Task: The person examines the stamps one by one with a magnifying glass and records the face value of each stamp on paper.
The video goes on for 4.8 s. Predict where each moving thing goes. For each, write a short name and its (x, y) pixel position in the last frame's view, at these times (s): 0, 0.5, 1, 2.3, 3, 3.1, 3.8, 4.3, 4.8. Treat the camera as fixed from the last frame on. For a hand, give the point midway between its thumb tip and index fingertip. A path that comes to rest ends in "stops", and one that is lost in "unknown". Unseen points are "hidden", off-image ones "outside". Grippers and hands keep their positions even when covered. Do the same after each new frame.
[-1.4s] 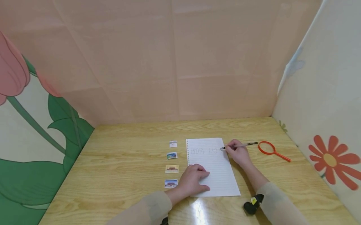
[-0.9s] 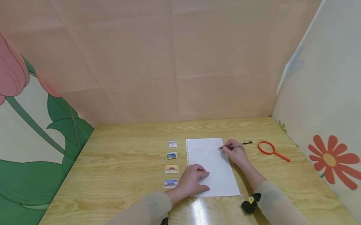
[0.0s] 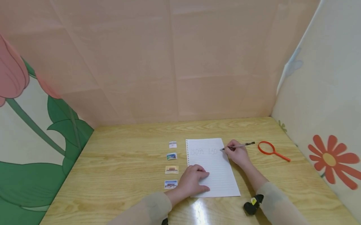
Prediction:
black pen: (237, 146) (237, 146) (237, 148) (241, 149) (242, 148) (242, 148) (239, 155) (237, 158) (243, 157)
right hand: (233, 149) (233, 149) (232, 151) (237, 152) (235, 148) (235, 147) (235, 147) (238, 145) (244, 143)

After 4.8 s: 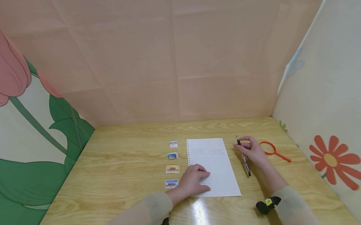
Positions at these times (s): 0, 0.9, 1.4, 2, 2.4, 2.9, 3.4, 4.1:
right hand: (245, 143) (252, 145) (251, 147) (254, 147) (266, 146) (280, 148) (284, 151) (285, 153)

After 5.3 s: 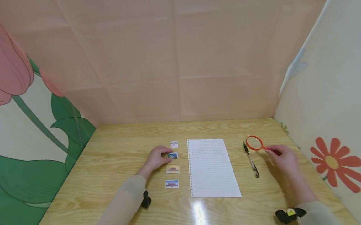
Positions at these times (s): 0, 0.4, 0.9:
red magnifying glass: (262, 148) (237, 147) hidden
right hand: (273, 149) (248, 150) unknown

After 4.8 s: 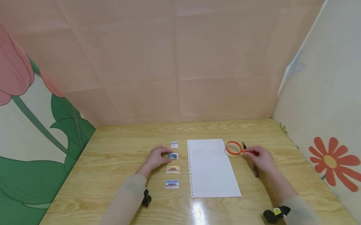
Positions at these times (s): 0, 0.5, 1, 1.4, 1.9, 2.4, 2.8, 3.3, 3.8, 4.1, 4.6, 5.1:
red magnifying glass: (241, 151) (268, 152) (273, 156) stops
right hand: (252, 153) (278, 155) (284, 157) (285, 158) (282, 152) (263, 150) (255, 151) (252, 152) (251, 152) (251, 153) (251, 153) (247, 149)

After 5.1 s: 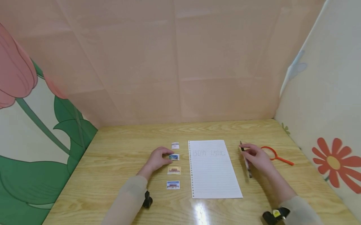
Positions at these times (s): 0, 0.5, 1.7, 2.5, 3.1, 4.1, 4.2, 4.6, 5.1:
black pen: (246, 160) (240, 159) (218, 156) (213, 158) (211, 158) (215, 158) (215, 159) (214, 161) (212, 162)
left hand: (180, 157) (180, 155) (208, 186) stops
right hand: (248, 149) (244, 149) (210, 158) (207, 162) (206, 162) (209, 164) stops

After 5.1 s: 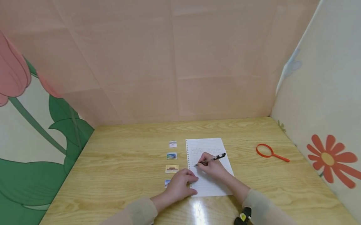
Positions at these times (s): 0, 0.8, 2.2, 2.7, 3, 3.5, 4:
black pen: (210, 160) (211, 156) (216, 157) (215, 157) (216, 160) (217, 156) (217, 157)
right hand: (206, 164) (207, 160) (211, 161) (210, 161) (212, 164) (212, 161) (211, 161)

